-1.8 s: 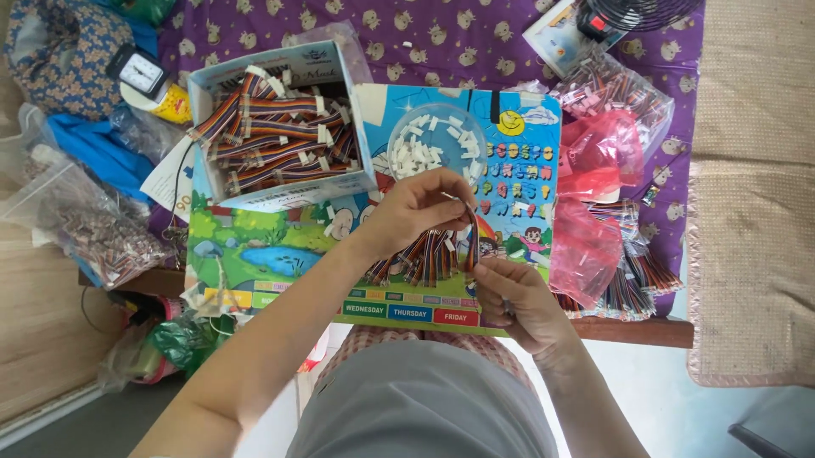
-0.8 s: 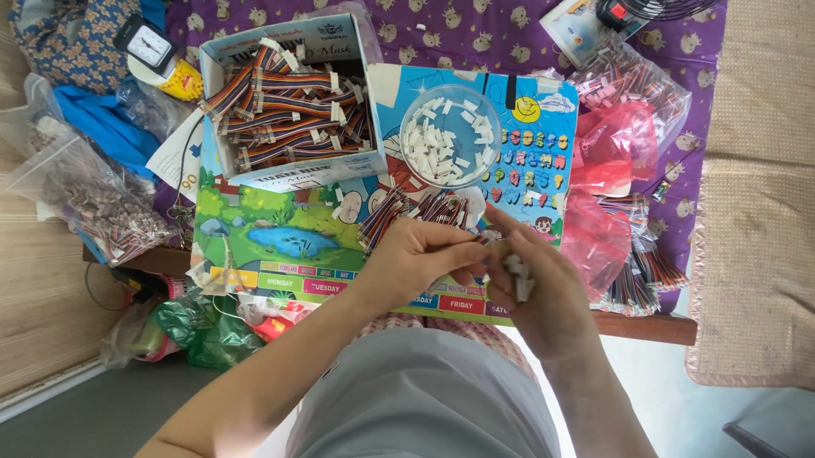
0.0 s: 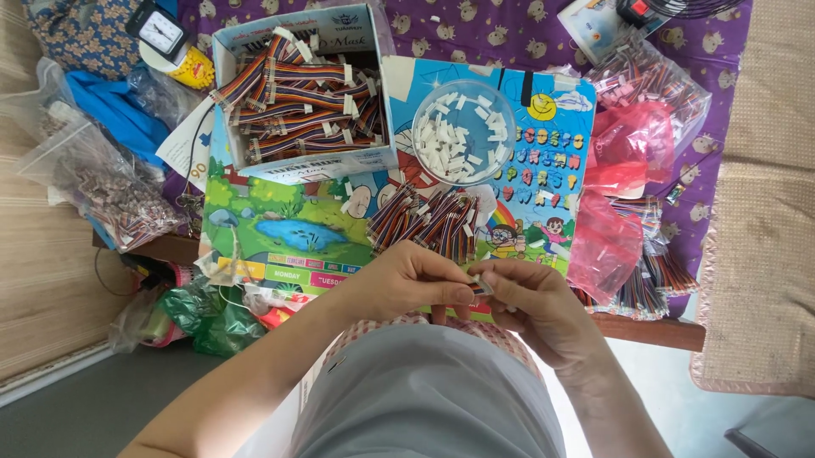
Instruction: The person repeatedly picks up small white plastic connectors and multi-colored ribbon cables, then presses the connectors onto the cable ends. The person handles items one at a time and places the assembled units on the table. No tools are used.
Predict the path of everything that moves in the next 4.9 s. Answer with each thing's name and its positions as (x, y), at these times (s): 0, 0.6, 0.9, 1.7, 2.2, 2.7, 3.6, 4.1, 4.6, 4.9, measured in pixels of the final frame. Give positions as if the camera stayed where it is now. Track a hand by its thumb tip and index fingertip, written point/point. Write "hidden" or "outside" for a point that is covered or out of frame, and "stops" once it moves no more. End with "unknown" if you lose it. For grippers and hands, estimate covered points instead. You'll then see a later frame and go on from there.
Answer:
multi-colored ribbon cable: (469, 289) (442, 295) (436, 298) (455, 297) (455, 280) (456, 278) hidden hidden hidden hidden
multi-colored ribbon cable: hidden hidden hidden hidden hidden hidden hidden hidden (452, 244) (451, 276)
small white plastic connector: (484, 284) (479, 290) (479, 292) (470, 297) (466, 281) (465, 278) hidden hidden hidden hidden
left hand: (469, 299)/(478, 301) (458, 301)/(464, 306) (457, 302)/(466, 308) (453, 314)/(468, 313) (455, 294)/(463, 301) (449, 280)/(451, 302) (370, 143)/(361, 108) (440, 265)/(430, 266) (464, 259)/(467, 255) (476, 255)/(485, 266)
right hand: (484, 286)/(475, 272) (487, 301)/(478, 278) (489, 304)/(481, 280) (479, 306)/(474, 288) (468, 286)/(473, 270) (461, 285)/(466, 271) (498, 269)/(486, 274) (471, 271)/(470, 270) (443, 279)/(440, 283) (502, 255)/(485, 252)

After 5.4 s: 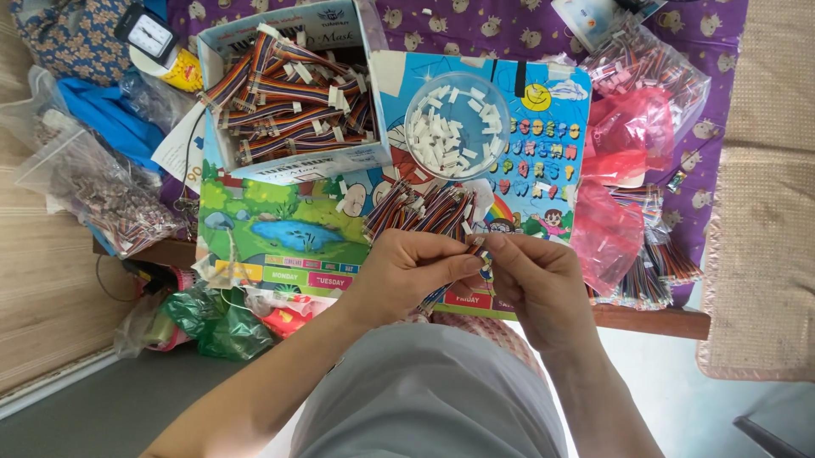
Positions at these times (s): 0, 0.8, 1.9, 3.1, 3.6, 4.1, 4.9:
multi-colored ribbon cable: (446, 280) (452, 265) (469, 300) (442, 298) (457, 284) (459, 269) hidden
small white plastic connector: hidden hidden (485, 295) (474, 294) (471, 285) (473, 271) hidden
handful of white connectors: hidden (507, 272) (512, 288) (517, 293) (512, 292) (510, 285) hidden
left hand: (477, 263)/(485, 266) (464, 263)/(477, 264) (470, 309)/(486, 305) (451, 309)/(466, 308) (456, 293)/(465, 298) (454, 276)/(457, 298) (353, 118)/(351, 91)
right hand: (496, 237)/(479, 244) (505, 267)/(482, 230) (486, 297)/(475, 275) (484, 303)/(477, 283) (467, 291)/(472, 276) (471, 278)/(475, 269) (517, 354)/(480, 334)

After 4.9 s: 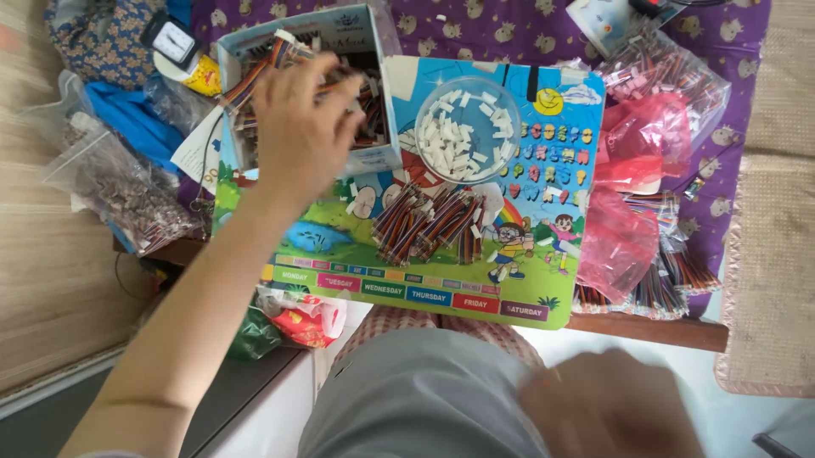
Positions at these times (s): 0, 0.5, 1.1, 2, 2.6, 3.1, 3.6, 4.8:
multi-colored ribbon cable: hidden hidden (475, 240) (475, 295) (469, 260) (481, 300) (454, 298) (471, 283)
handful of white connectors: hidden hidden hidden hidden (521, 276) (522, 294) hidden (530, 299)
left hand: (366, 117)/(365, 90) (453, 240)/(443, 237) (474, 265)/(473, 243) (503, 294)/(503, 300) (485, 259)/(489, 266) (486, 306)/(488, 314) (477, 306)/(474, 316) (466, 280)/(462, 302)

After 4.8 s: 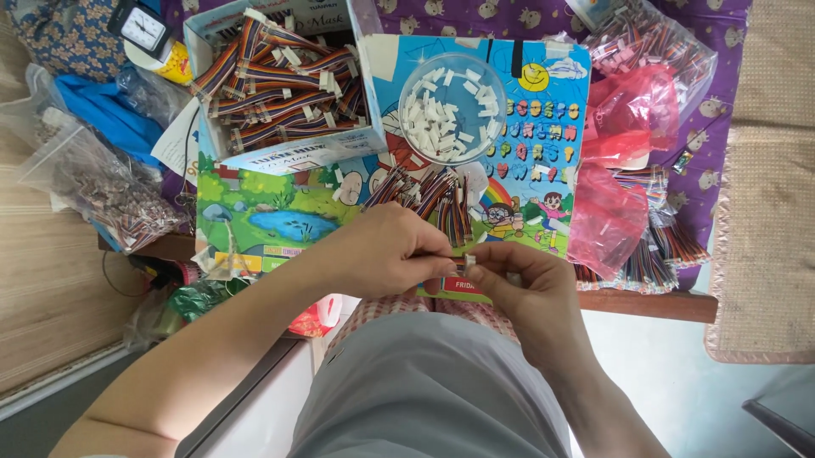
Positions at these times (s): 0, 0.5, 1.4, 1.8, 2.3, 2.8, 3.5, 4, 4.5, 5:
multi-colored ribbon cable: hidden hidden hidden (427, 215) (429, 241) (452, 241) (455, 269) (461, 281) (420, 282) (451, 273)
handful of white connectors: (514, 277) hidden hidden hidden hidden hidden (497, 267) (503, 270) (509, 273) (515, 276)
left hand: (449, 262)/(446, 283) (447, 258)/(434, 273) (401, 225)/(388, 224) (432, 221)/(442, 218) (455, 225)/(469, 235) (472, 245)/(477, 255) (461, 280)/(471, 283) (461, 289)/(471, 294) (451, 285)/(458, 294) (453, 287)/(462, 290)
right hand: (467, 271)/(470, 252) (462, 270)/(462, 254) (480, 234)/(468, 236) (429, 250)/(420, 249) (475, 246)/(462, 247) (496, 223)/(476, 213) (465, 271)/(456, 245) (468, 285)/(459, 260) (487, 284)/(477, 259) (477, 282)/(474, 260)

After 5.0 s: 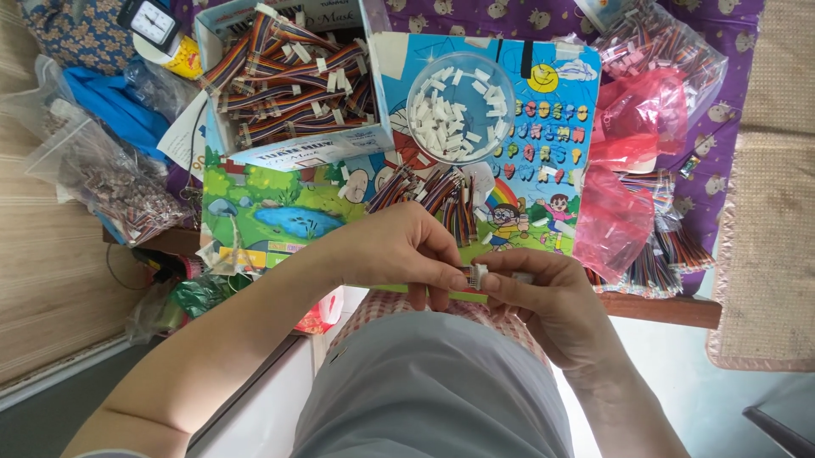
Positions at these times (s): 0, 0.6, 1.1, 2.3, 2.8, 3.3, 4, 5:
multi-colored ribbon cable: (458, 274) (462, 261) (462, 254) (457, 239) (460, 240) (460, 236) (295, 67) (295, 67)
small white plastic connector: (478, 275) (476, 263) (473, 260) (484, 245) (477, 247) (470, 243) (327, 96) (327, 96)
handful of white connectors: (522, 277) (517, 274) (513, 273) hidden hidden hidden (502, 272) hidden
left hand: (461, 287)/(469, 291) (452, 265)/(463, 285) (454, 259)/(445, 282) (467, 247)/(461, 239) (453, 245)/(442, 253) (456, 247)/(447, 254) (410, 249)/(384, 238) (365, 200)/(368, 184)
right hand: (484, 283)/(481, 260) (479, 271)/(483, 254) (471, 271)/(475, 254) (479, 257)/(480, 242) (477, 254)/(476, 237) (471, 252)/(470, 236) (496, 238)/(485, 236) (479, 246)/(474, 239)

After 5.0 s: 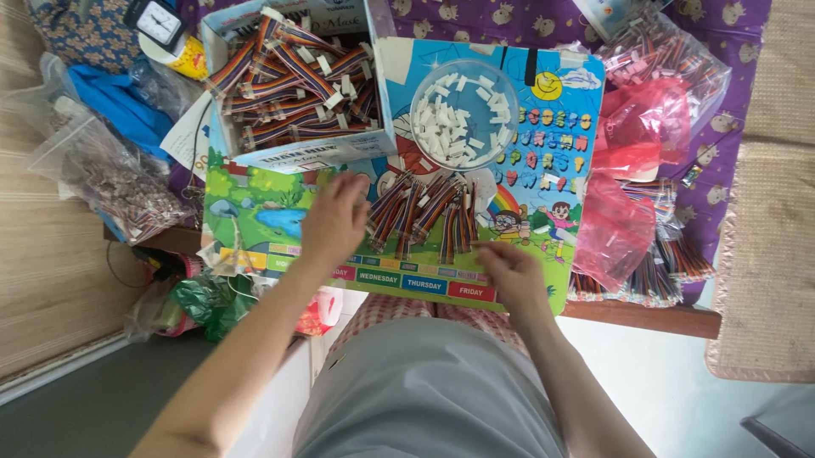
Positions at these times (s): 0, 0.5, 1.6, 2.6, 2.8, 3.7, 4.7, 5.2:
left hand: (370, 204)/(373, 188) (361, 202)/(368, 195) (469, 215)/(471, 199) (456, 232)/(461, 226) (437, 238)/(442, 232) (456, 264)/(440, 253) (446, 258)/(433, 258) (466, 248)/(472, 244)
right hand: (483, 253)/(478, 245) (481, 273)/(534, 220) (479, 213)/(477, 193) (488, 210)/(499, 220) (487, 213)/(503, 229) (587, 178)/(584, 200) (463, 258)/(453, 264) (447, 266)/(444, 273)

